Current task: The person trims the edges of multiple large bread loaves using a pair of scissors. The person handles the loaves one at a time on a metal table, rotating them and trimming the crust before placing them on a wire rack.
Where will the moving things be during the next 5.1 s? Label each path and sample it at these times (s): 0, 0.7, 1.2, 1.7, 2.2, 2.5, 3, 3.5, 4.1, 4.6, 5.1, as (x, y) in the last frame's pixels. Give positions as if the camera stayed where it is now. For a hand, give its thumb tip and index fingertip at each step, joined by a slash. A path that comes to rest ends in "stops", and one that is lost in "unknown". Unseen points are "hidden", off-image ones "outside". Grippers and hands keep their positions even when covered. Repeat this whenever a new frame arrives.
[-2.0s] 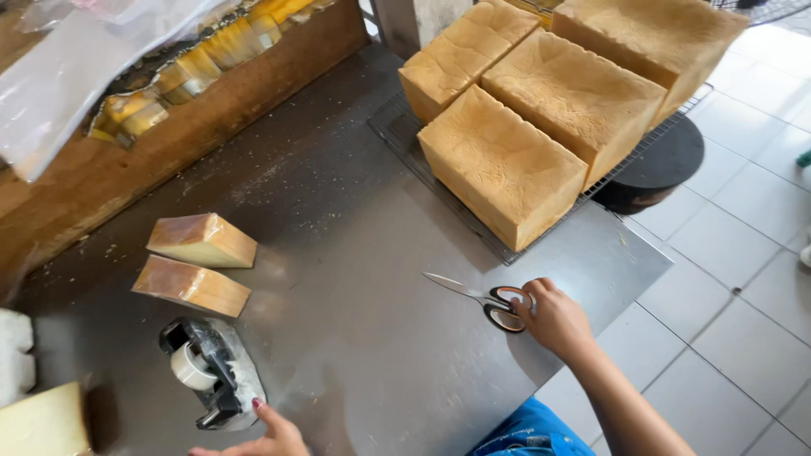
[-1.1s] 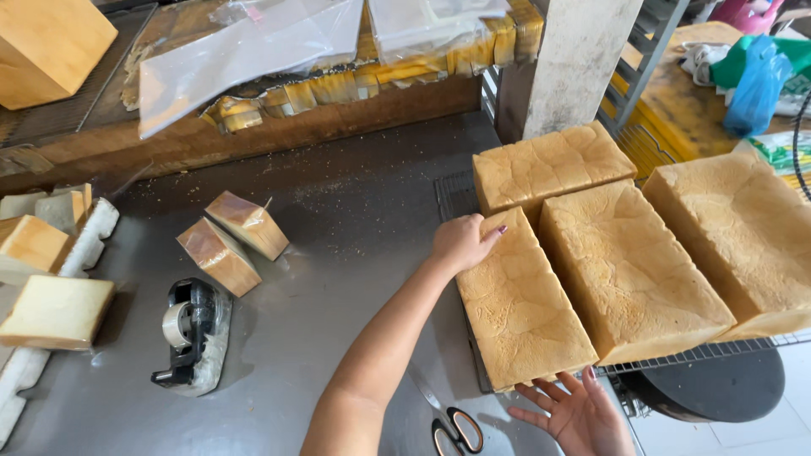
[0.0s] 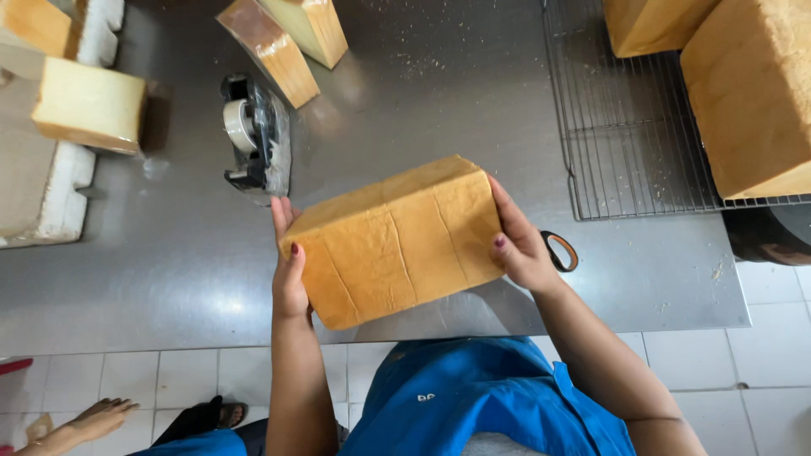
black-handled scissors: (555, 250) (538, 226) (504, 240) (491, 241) (493, 235) (491, 232) (485, 220) (478, 197) (472, 122) (508, 256) (501, 261)
golden rectangular bread loaf: (393, 243) (375, 173) (375, 200) (374, 203) (377, 208) (380, 214) (381, 219) (378, 217) (379, 200) (400, 190) (400, 188)
left hand: (297, 249)/(275, 209) (373, 160)/(353, 117) (413, 183)/(391, 145) (412, 184)/(390, 148) (415, 191)/(393, 154) (418, 196)/(400, 159) (421, 201)/(403, 163) (426, 203)/(408, 164) (387, 254)/(385, 222) (393, 134)/(367, 105) (397, 135)/(369, 106)
right hand: (497, 240)/(493, 185) (557, 260)/(568, 256) (489, 283)/(518, 270) (477, 279)/(509, 289) (493, 271)/(517, 281) (494, 270)/(515, 280) (485, 254)/(510, 271) (480, 232)/(505, 250) (470, 168)/(478, 161) (505, 317)/(532, 291) (493, 315)/(537, 313)

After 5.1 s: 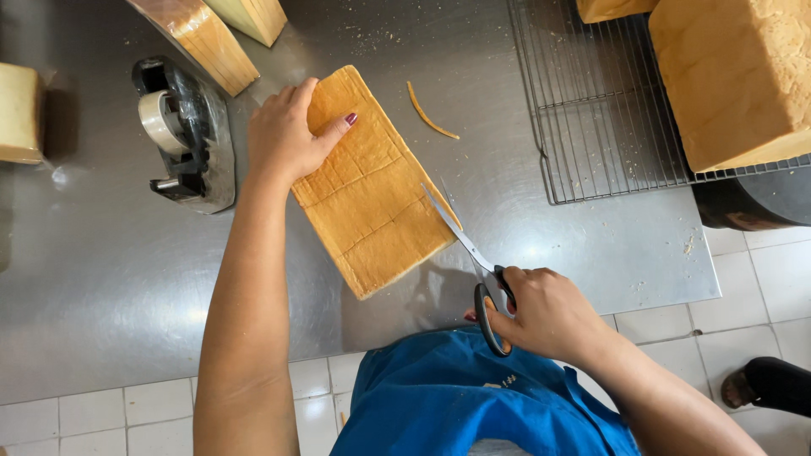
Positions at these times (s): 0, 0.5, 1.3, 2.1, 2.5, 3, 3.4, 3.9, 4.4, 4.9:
black-handled scissors: (479, 262) (472, 252) (454, 230) (431, 200) (425, 200) (404, 163) (401, 155) (417, 93) (419, 215) (440, 241)
golden rectangular bread loaf: (361, 184) (366, 188) (363, 193) (361, 196) (365, 207) (365, 203) (366, 208) (334, 224) (311, 254) (306, 248)
left hand: (352, 124)/(316, 89) (352, 129)/(317, 96) (353, 139)/(317, 99) (355, 142)/(322, 102) (357, 150)/(324, 107) (358, 148)/(326, 107) (355, 151)/(330, 106) (368, 320)/(401, 286) (267, 223)/(259, 208) (318, 183)/(308, 175)
right hand: (473, 319)/(518, 313) (480, 295)/(510, 296) (466, 273)/(486, 275) (440, 241)/(470, 245) (429, 231)/(461, 239) (413, 206)/(449, 212) (409, 184)/(442, 198) (415, 147)/(423, 149) (427, 259)/(433, 229) (450, 287)/(475, 267)

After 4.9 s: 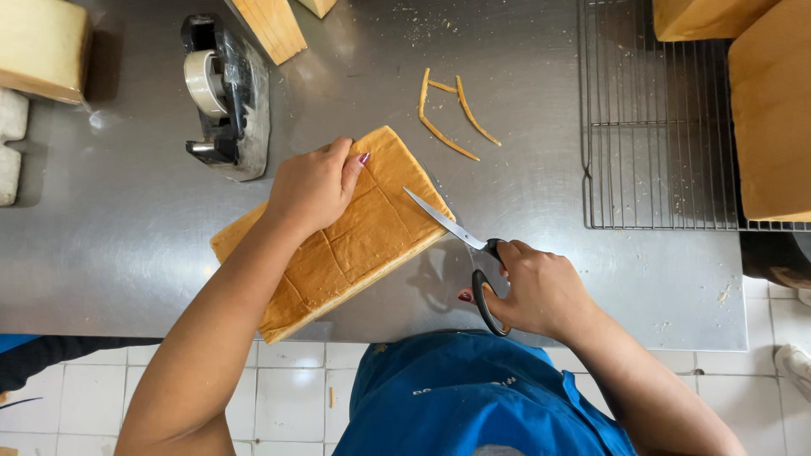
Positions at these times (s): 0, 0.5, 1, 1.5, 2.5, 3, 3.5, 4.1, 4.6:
black-handled scissors: (473, 248) (467, 246) (468, 244) (462, 224) (445, 136) (498, 274) (496, 281) (488, 249) (480, 240)
golden rectangular bread loaf: (336, 233) (338, 235) (340, 239) (344, 242) (352, 247) (375, 182) stops
left hand: (359, 170)/(348, 159) (362, 170)/(352, 161) (372, 176)/(363, 165) (385, 182)/(375, 170) (278, 353)/(240, 333) (301, 122)/(276, 95) (355, 105)/(339, 86) (358, 112)/(337, 87) (362, 118)/(341, 90)
right hand: (476, 298)/(504, 281) (472, 291)/(497, 291) (475, 284)/(497, 290) (472, 265)/(494, 269) (442, 200)/(444, 166) (489, 332)/(517, 303) (488, 328)/(534, 325) (489, 294)/(524, 293) (484, 277)/(511, 282)

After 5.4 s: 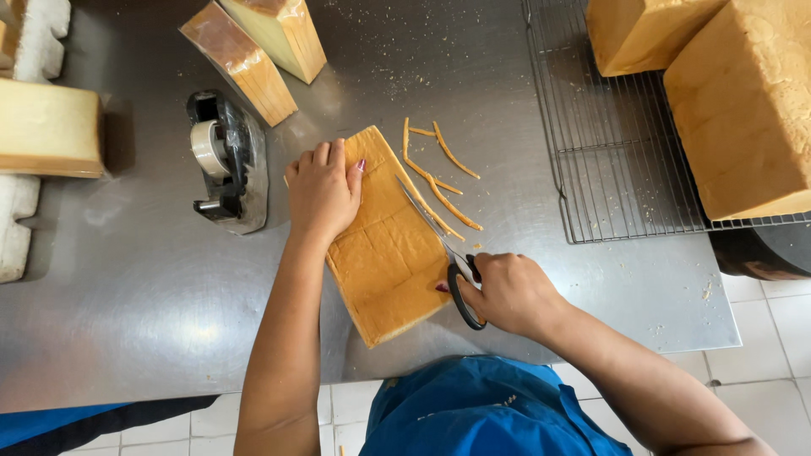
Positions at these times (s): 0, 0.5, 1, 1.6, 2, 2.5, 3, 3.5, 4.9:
black-handled scissors: (450, 251) (445, 248) (434, 234) (429, 211) (422, 200) (460, 214) (493, 224) stops
golden rectangular bread loaf: (378, 238) (379, 241) (381, 246) (386, 245) (386, 252) (390, 245) (394, 241) (316, 177) (358, 103)
left hand: (359, 175)/(341, 151) (365, 177)/(347, 153) (369, 178)/(352, 155) (372, 180)/(356, 156) (373, 181)/(356, 157) (307, 224)/(274, 185) (368, 373)/(317, 284) (288, 247)/(260, 211) outside
right hand: (454, 284)/(483, 292) (445, 276)/(478, 283) (440, 266)/(471, 280) (433, 241)/(464, 262) (427, 228)/(456, 244) (461, 236)/(478, 255) (435, 222)/(434, 230) (347, 250)/(366, 175) outside

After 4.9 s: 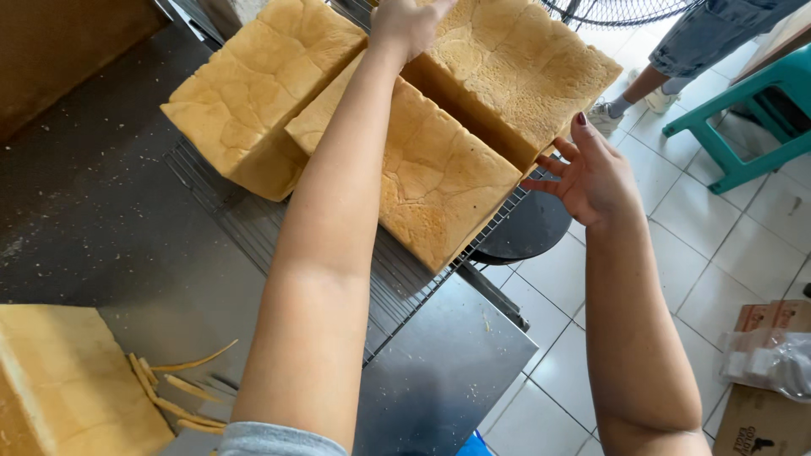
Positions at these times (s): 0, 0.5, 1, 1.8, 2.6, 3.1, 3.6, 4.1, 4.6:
black-handled scissors: (276, 409) (276, 409) (276, 407) (275, 405) outside outside outside outside outside
golden rectangular bread loaf: (507, 70) (580, 42) outside outside outside outside outside outside outside
right hand: (582, 124)/(554, 124) (602, 151)/(626, 116) outside (318, 440)/(316, 402) outside outside outside outside outside

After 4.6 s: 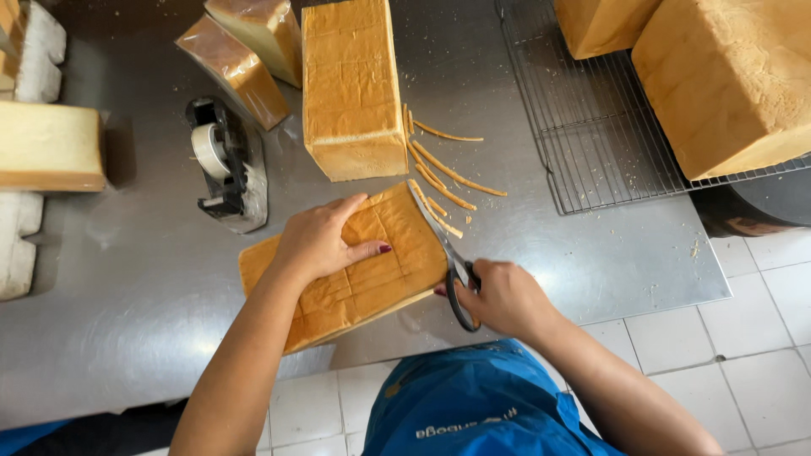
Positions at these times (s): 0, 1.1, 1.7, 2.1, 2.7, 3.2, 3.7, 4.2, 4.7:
black-handled scissors: (451, 256) (483, 242) (446, 249) (473, 295) (466, 298) (458, 296) (442, 280) (436, 281) (424, 272)
golden rectangular bread loaf: (345, 266) (338, 290) (327, 267) (339, 264) (344, 259) (349, 264) (352, 268) (359, 282) (363, 287)
left hand: (386, 255)/(364, 203) (360, 290)/(329, 248) (265, 251)/(236, 230) (306, 195)/(277, 200) (306, 193)/(279, 192) (313, 197)/(285, 194) (320, 207)/(293, 201) (326, 214)/(298, 209) (330, 216)/(303, 209)
right hand: (456, 294)/(479, 302) (475, 246)/(478, 258) (449, 281)/(449, 276) (481, 357)/(508, 306) (477, 346)/(514, 332) (466, 334)/(502, 329) (459, 316)/(485, 316) (445, 319)/(480, 317) (437, 309)/(468, 308)

